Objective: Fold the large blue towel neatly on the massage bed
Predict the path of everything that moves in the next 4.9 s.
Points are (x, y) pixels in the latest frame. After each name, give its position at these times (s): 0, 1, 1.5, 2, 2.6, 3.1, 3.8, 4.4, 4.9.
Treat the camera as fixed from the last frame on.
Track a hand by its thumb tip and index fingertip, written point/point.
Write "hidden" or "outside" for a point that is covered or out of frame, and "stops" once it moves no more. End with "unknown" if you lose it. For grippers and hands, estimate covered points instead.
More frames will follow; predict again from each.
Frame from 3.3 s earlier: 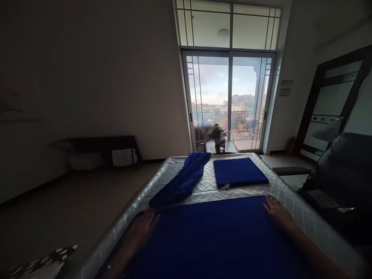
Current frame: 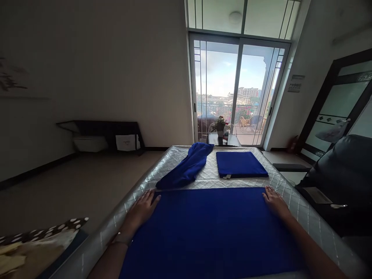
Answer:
right hand: (264, 195)/(266, 188) (216, 201)/(215, 190) (220, 201)/(220, 191) (266, 197)/(268, 189) (266, 197)/(268, 189) (236, 199)/(233, 190) (218, 201)/(219, 191) (264, 197)/(265, 189) (266, 196)/(267, 188)

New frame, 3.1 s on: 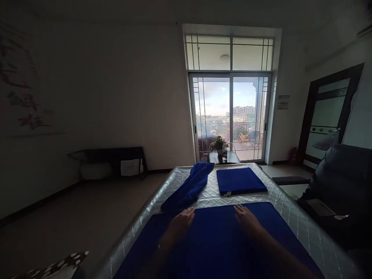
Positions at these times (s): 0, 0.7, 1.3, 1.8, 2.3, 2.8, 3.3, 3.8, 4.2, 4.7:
left hand: (194, 215)/(197, 211) (212, 221)/(212, 212) (160, 222)/(159, 215) (162, 222)/(157, 214) (215, 220)/(214, 211) (218, 219)/(217, 210) (188, 222)/(190, 213) (161, 224)/(158, 215) (162, 222)/(160, 214) (205, 223)/(210, 214)
right hand: (236, 215)/(233, 207) (219, 219)/(220, 209) (264, 212)/(265, 204) (266, 211)/(266, 203) (222, 219)/(220, 209) (216, 218)/(215, 209) (243, 214)/(243, 206) (265, 212)/(266, 204) (266, 212)/(266, 204) (232, 219)/(228, 209)

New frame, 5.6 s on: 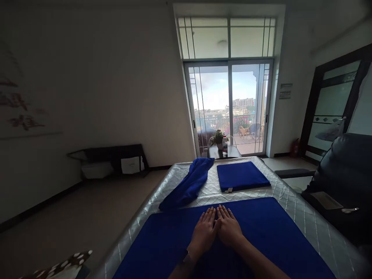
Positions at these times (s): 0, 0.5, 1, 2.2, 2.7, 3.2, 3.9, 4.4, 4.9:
right hand: (216, 223)/(215, 210) (265, 223)/(263, 210) (272, 221)/(274, 208) unknown

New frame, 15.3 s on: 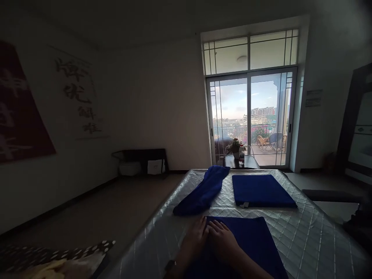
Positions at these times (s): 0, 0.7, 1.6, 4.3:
left hand: (208, 228)/(208, 218) (209, 229)/(204, 218) (222, 227)/(212, 216) (202, 215)/(202, 213)
right hand: (209, 239)/(201, 229) (255, 232)/(255, 219) (255, 229)/(253, 216) (269, 217)/(262, 219)

